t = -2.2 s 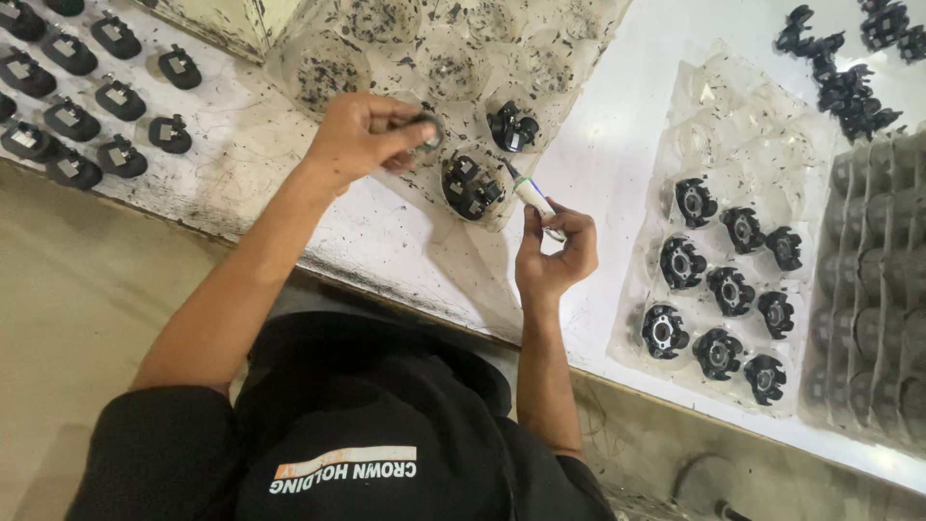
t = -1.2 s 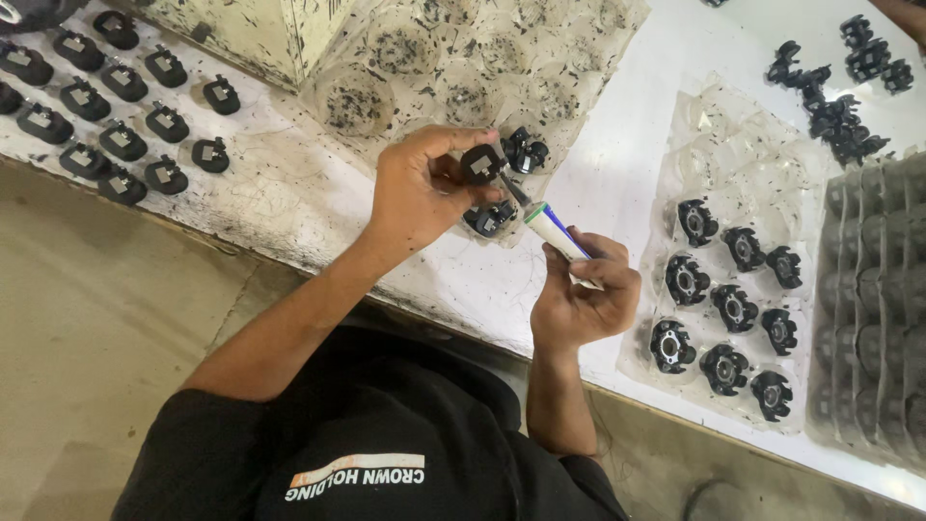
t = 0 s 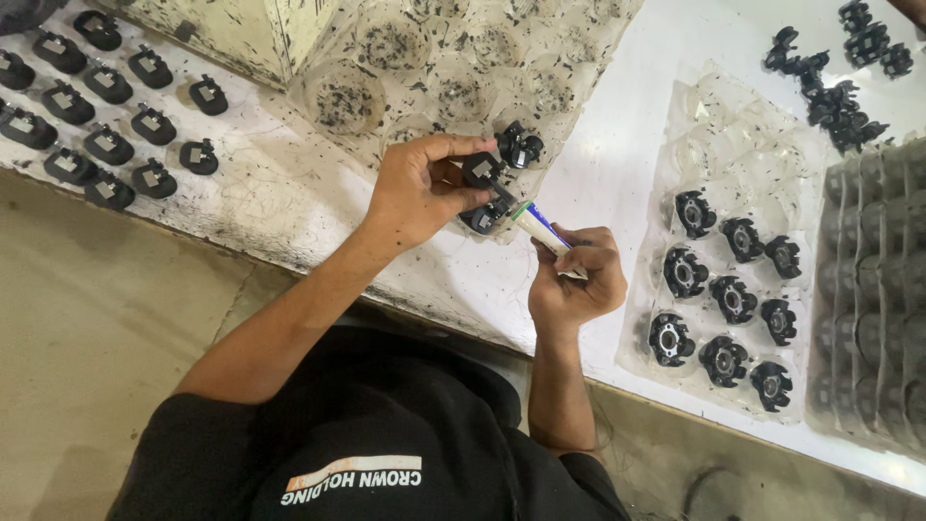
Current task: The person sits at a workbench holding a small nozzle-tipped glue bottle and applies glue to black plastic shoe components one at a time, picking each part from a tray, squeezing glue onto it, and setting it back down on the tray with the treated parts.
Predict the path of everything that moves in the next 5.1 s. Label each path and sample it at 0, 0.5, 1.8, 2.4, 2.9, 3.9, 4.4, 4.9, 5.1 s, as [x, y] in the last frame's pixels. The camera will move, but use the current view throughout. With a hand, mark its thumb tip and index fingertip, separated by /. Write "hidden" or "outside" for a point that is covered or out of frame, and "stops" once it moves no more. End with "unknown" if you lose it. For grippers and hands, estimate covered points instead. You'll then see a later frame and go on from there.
white glue tube with nozzle: [540, 230] [541, 222] [570, 218] [562, 212] [559, 220] [550, 208] [557, 196] [542, 225] [539, 233]
black oval part with metal tab: [482, 169] [483, 171] [342, 156] [222, 104] [244, 112] stops
black oval part with metal tab: hidden hidden [499, 208] [499, 208] [499, 208] [506, 189] [510, 179] [473, 176] [471, 175]
left hand: [485, 197]/[492, 145] [487, 199]/[491, 153] [351, 173]/[339, 134] [235, 127]/[208, 94] [265, 132]/[250, 94] [498, 214]/[477, 199] [505, 185]/[509, 164] [482, 200]/[471, 156] [478, 203]/[475, 152]
right hand: [542, 238]/[569, 263] [539, 233]/[571, 258] [568, 230]/[603, 249] [561, 222]/[588, 237] [558, 229]/[583, 244] [548, 219]/[572, 232] [555, 205]/[576, 219] [542, 239]/[568, 242] [535, 250]/[568, 260]

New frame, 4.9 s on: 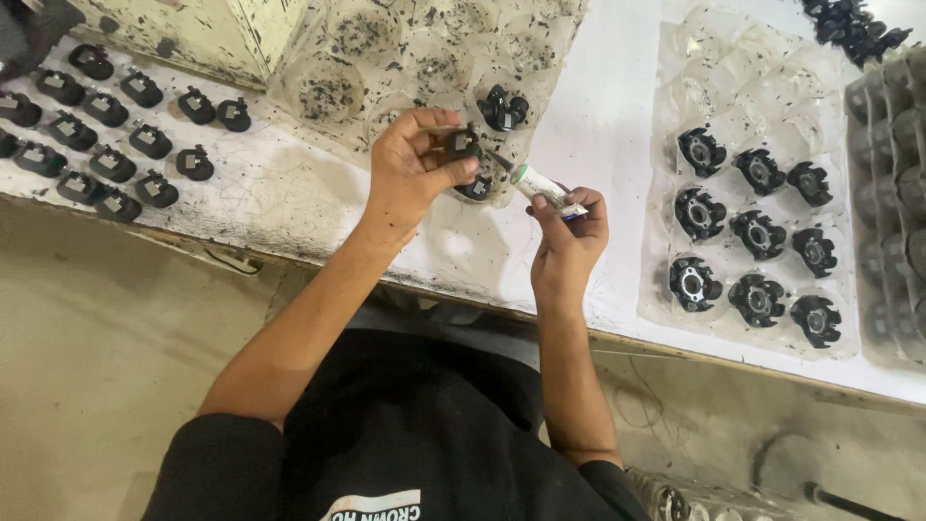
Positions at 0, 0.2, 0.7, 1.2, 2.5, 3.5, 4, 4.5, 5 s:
white glue tube with nozzle: [540, 187] [537, 194] [524, 217] [516, 222] [523, 232] [547, 228] [531, 235] [526, 242] [543, 243]
black oval part with metal tab: [462, 146] [458, 144] [449, 159] [450, 173] [461, 202] hidden hidden hidden hidden
left hand: [474, 169]/[456, 126] [470, 172]/[458, 120] [458, 189]/[456, 135] [460, 200]/[461, 146] [459, 209]/[475, 188] unknown
right hand: [542, 201]/[569, 200] [536, 212]/[571, 216] [521, 224]/[559, 243] [516, 229]/[543, 250] [520, 238]/[556, 266] [545, 237]/[580, 255] [530, 241]/[564, 260] [525, 249]/[557, 265] [542, 252]/[576, 267]

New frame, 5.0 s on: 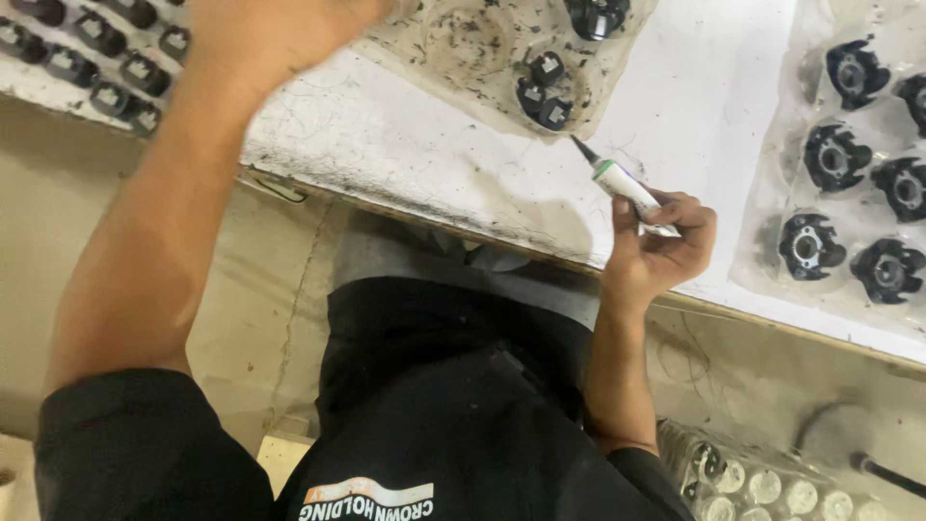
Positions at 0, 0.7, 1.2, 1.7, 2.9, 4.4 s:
white glue tube with nozzle: [624, 187] [630, 206] [654, 120] [617, 107] [603, 108] [603, 128]
black oval part with metal tab: [547, 68] [555, 53] [562, 42] [543, 45] [541, 44] [544, 91]
left hand: [382, 32]/[334, 6] [546, 85]/[539, 60] [563, 73]/[576, 6] [542, 73]/[548, 14] [541, 73]/[548, 17] [531, 91]/[553, 79]
right hand: [621, 196]/[661, 217] [626, 218]/[659, 239] [647, 139]/[684, 151] [612, 121]/[649, 139] [606, 120]/[632, 144] [601, 142]/[633, 167]

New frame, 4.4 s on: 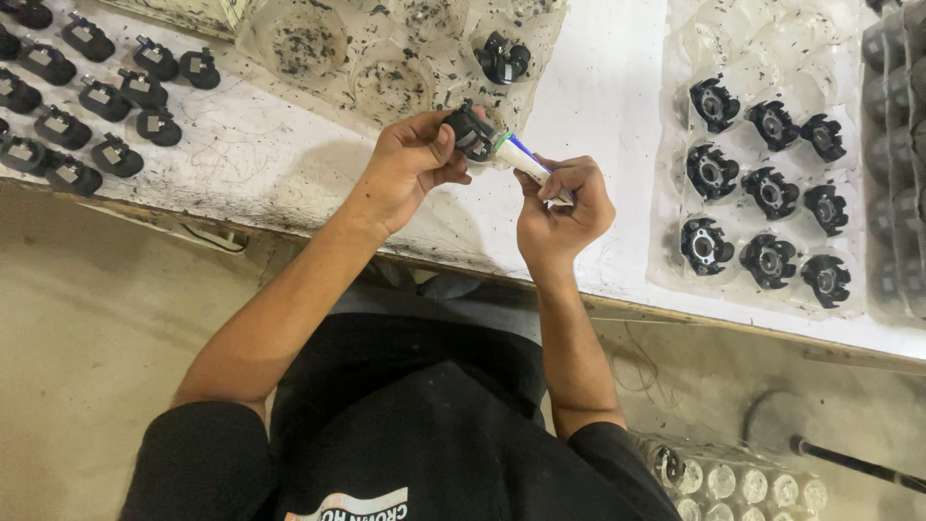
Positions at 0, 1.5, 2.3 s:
white glue tube with nozzle: [521, 158] [534, 169] [593, 206]
black oval part with metal tab: [466, 129] [207, 103] [187, 113]
left hand: [455, 129]/[473, 119] [228, 129]/[191, 104] [455, 159]/[452, 117]
right hand: [522, 170]/[551, 189] [533, 181]/[563, 190] [586, 215]/[617, 235]

